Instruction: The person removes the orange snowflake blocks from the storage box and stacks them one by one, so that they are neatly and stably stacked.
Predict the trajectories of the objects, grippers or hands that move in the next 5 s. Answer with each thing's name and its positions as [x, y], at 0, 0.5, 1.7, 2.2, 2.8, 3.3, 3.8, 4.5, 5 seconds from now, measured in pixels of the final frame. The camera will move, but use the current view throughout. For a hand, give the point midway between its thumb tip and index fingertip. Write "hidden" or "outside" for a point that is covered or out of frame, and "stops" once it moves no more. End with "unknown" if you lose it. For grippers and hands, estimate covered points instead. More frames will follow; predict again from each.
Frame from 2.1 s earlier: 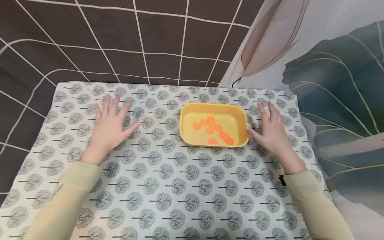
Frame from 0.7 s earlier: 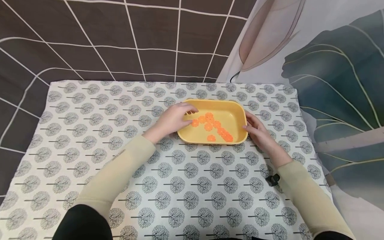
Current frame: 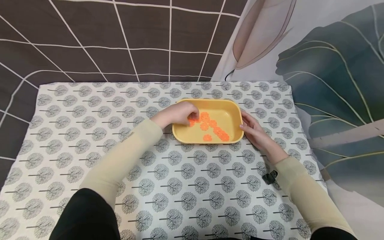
orange snowflake block: [191, 123] [191, 123] [186, 115] [159, 117] [155, 126] stops
left hand: [196, 122] [194, 123] [187, 110] [159, 113] [157, 122] [156, 122] [163, 112] [193, 107] [201, 114]

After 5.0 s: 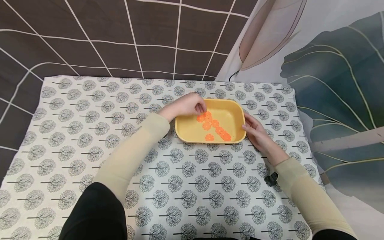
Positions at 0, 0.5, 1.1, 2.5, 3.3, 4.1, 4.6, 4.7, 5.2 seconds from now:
orange snowflake block: [200, 119] [200, 119] [201, 119] [200, 119] [168, 114] [159, 121] stops
left hand: [205, 113] [206, 117] [204, 119] [206, 117] [169, 110] [160, 117] [160, 120] [160, 119] [161, 111]

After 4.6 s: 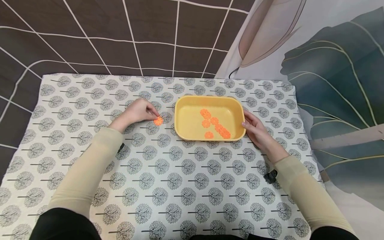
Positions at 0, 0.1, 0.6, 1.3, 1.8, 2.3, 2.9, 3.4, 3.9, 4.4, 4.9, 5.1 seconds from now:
orange snowflake block: [209, 135] [209, 135] [209, 135] [209, 135] [209, 135] [209, 135] [209, 135] [209, 133] [205, 127] [193, 108] [170, 107] [165, 110]
left hand: [160, 118] [159, 117] [161, 109] [190, 107] [207, 119] [212, 129] [213, 135] [212, 134] [209, 124] [194, 105] [169, 104] [164, 107]

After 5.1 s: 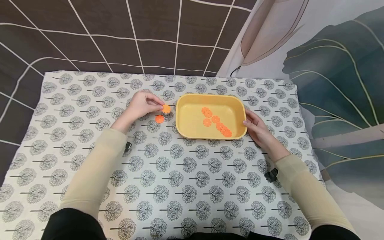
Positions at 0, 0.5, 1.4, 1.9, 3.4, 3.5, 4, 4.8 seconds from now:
orange snowflake block: [166, 109] [159, 115] [160, 119] [160, 119] hidden hidden [159, 118] [159, 118]
left hand: [165, 106] [159, 112] [159, 115] [159, 115] [204, 109] [206, 111] [211, 117] [211, 123]

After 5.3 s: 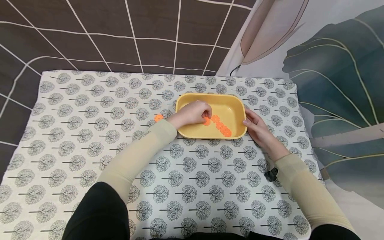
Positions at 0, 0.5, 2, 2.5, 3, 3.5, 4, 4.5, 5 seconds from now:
orange snowflake block: [207, 121] [205, 117] [162, 113] [159, 117] stops
left hand: [210, 120] [209, 114] [162, 108] [158, 113] [159, 114] [160, 112] [174, 100] [195, 99] [208, 106]

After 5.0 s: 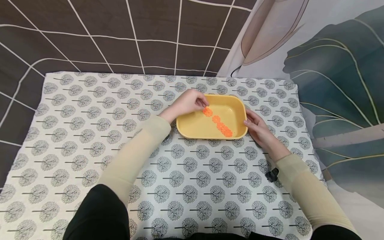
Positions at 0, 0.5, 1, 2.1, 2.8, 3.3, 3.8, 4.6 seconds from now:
orange snowflake block: [209, 113] [209, 113] [209, 113] [209, 116] [208, 118] [204, 113] [193, 106] [165, 106]
left hand: [208, 106] [214, 111] [214, 112] [215, 116] [213, 116] [211, 110] [199, 102] [166, 102]

